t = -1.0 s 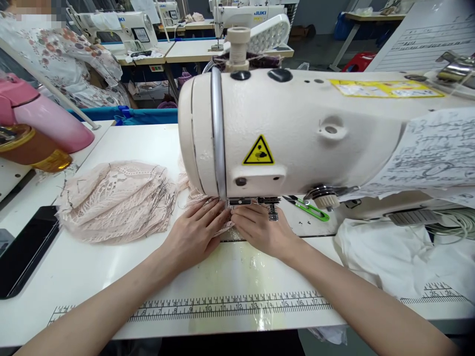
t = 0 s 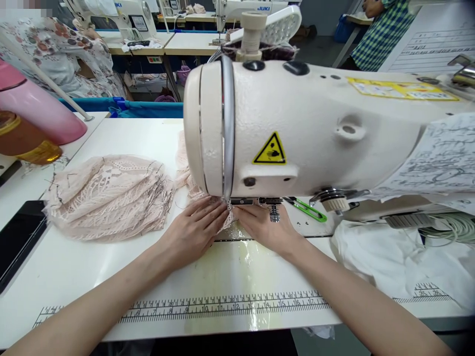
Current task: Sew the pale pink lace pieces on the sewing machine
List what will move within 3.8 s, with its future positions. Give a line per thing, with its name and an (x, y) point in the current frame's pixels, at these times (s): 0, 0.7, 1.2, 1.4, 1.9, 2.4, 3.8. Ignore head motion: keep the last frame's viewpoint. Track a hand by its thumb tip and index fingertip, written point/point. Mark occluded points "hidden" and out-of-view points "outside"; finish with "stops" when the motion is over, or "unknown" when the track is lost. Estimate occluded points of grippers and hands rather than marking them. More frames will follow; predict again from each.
pale pink lace piece: (200, 194) (198, 190) (196, 188) (195, 186) stops
left hand: (219, 228)/(234, 212) (213, 223)/(228, 210) (222, 223)/(229, 207) (223, 223)/(228, 207) (226, 224)/(230, 206) (225, 225)/(230, 207) (219, 224)/(225, 206)
right hand: (244, 214)/(235, 210) (233, 219)/(225, 222) (239, 216)/(231, 221) (242, 214)/(235, 219) (242, 213)/(233, 210) (244, 214)/(232, 206) (232, 222)/(227, 204)

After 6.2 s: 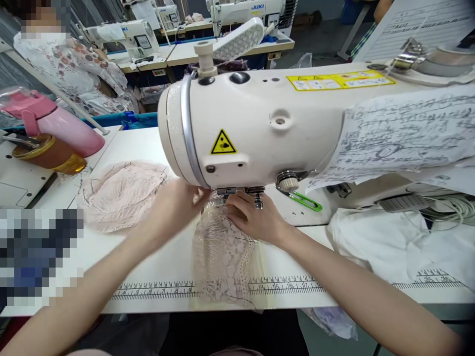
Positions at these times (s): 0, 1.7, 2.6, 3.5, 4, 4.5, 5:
pale pink lace piece: (223, 252) (214, 228) (221, 225) (207, 214) (208, 210) (210, 201) (211, 208)
right hand: (228, 212)/(227, 204) (232, 211)/(232, 211) (233, 209)/(230, 207) (240, 217)/(226, 216) (232, 217)/(228, 220) (233, 216)/(224, 214) (232, 213)/(225, 220)

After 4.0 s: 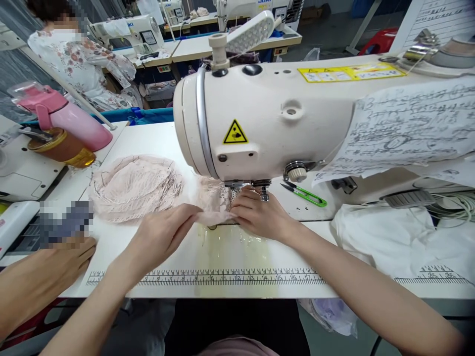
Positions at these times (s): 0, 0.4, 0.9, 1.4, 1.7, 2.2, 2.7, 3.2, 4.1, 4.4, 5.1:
pale pink lace piece: (214, 203) (216, 194) (217, 201) (218, 209) (220, 209) (221, 208) (225, 206) (222, 204) (209, 188) (206, 186) (201, 174)
left hand: (194, 218)/(200, 214) (212, 206)/(220, 214) (222, 211)/(234, 198) (213, 212)/(231, 196) (214, 210)/(231, 194) (221, 208)/(231, 194) (223, 207)/(233, 194) (218, 207)/(232, 197) (219, 207)/(227, 193) (221, 207)/(225, 192) (227, 208)/(228, 192)

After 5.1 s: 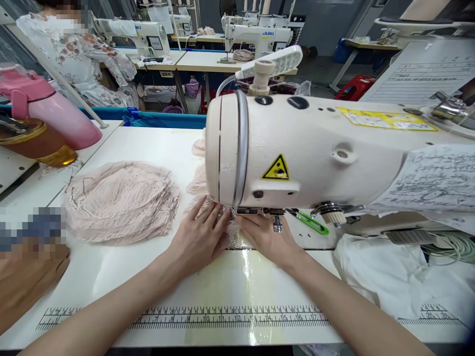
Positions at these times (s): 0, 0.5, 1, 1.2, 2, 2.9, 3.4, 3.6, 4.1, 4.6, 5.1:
pale pink lace piece: (203, 191) (203, 193) (202, 193) (202, 193) (208, 200) (207, 207) (204, 206) (204, 205) (204, 204) (202, 197) (200, 195)
left hand: (229, 231)/(230, 212) (224, 228)/(234, 221) (215, 220)/(223, 221) (215, 226)/(225, 221) (222, 236)/(211, 244) (217, 243)/(235, 219) (217, 241)/(235, 218) (220, 241)/(235, 217) (223, 241)/(237, 218) (225, 240)/(237, 215) (224, 231)/(227, 228)
right hand: (247, 221)/(238, 218) (248, 222)/(241, 217) (246, 223)/(235, 223) (242, 224)/(234, 225) (227, 247)/(225, 248) (230, 242)/(227, 248) (229, 242)/(228, 248) (234, 239)/(231, 246) (243, 232)/(241, 241) (243, 228)/(241, 230) (240, 231)/(231, 237)

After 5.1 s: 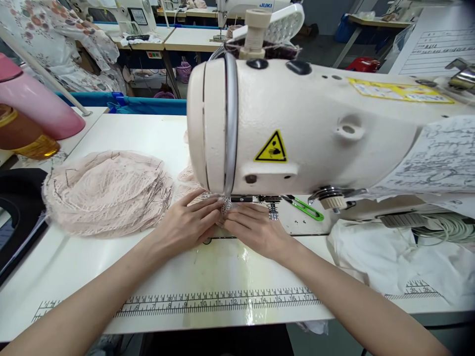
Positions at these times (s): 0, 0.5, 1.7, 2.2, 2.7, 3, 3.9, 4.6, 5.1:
pale pink lace piece: (109, 193) (109, 193) (109, 193) (109, 193) (109, 193) (109, 193) (112, 194) (83, 182) (40, 165)
left hand: (218, 220)/(222, 217) (217, 216)/(219, 211) (216, 215)/(229, 205) (222, 216)/(225, 202) (222, 215)/(223, 202) (223, 215)/(224, 199) (63, 154)/(72, 168) unknown
right hand: (236, 220)/(226, 226) (235, 217)/(225, 219) (240, 209)/(228, 199) (231, 218)/(228, 205) (230, 218)/(230, 200) (237, 210)/(234, 201) (239, 207)/(237, 199) (240, 206)/(234, 199) (238, 207)/(235, 196)

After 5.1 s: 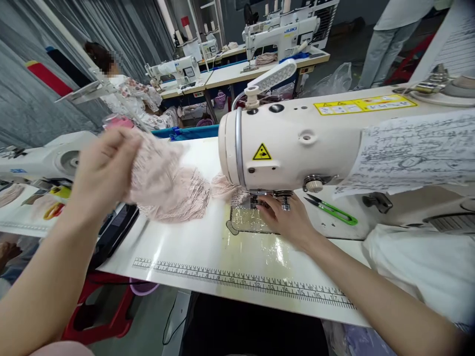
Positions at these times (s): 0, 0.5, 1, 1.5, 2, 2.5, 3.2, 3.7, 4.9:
pale pink lace piece: (154, 170) (238, 243) (240, 235) (241, 234) (240, 234) (236, 220) (235, 217) (241, 212) (244, 207)
left hand: (140, 135)/(137, 146) (236, 215)/(240, 208) (254, 221)/(258, 205) (254, 219)/(257, 205) (253, 219)/(256, 203) (237, 262)/(239, 261) (224, 245)/(234, 243) (227, 226)/(234, 223) (243, 223)/(249, 223)
right hand: (261, 205)/(259, 197) (270, 202)/(261, 198) (269, 210)/(258, 207) (268, 213)/(259, 204) (269, 210)/(257, 204) (265, 224)/(259, 231) (261, 231)/(258, 232) (260, 223)/(256, 226) (257, 225)/(254, 228)

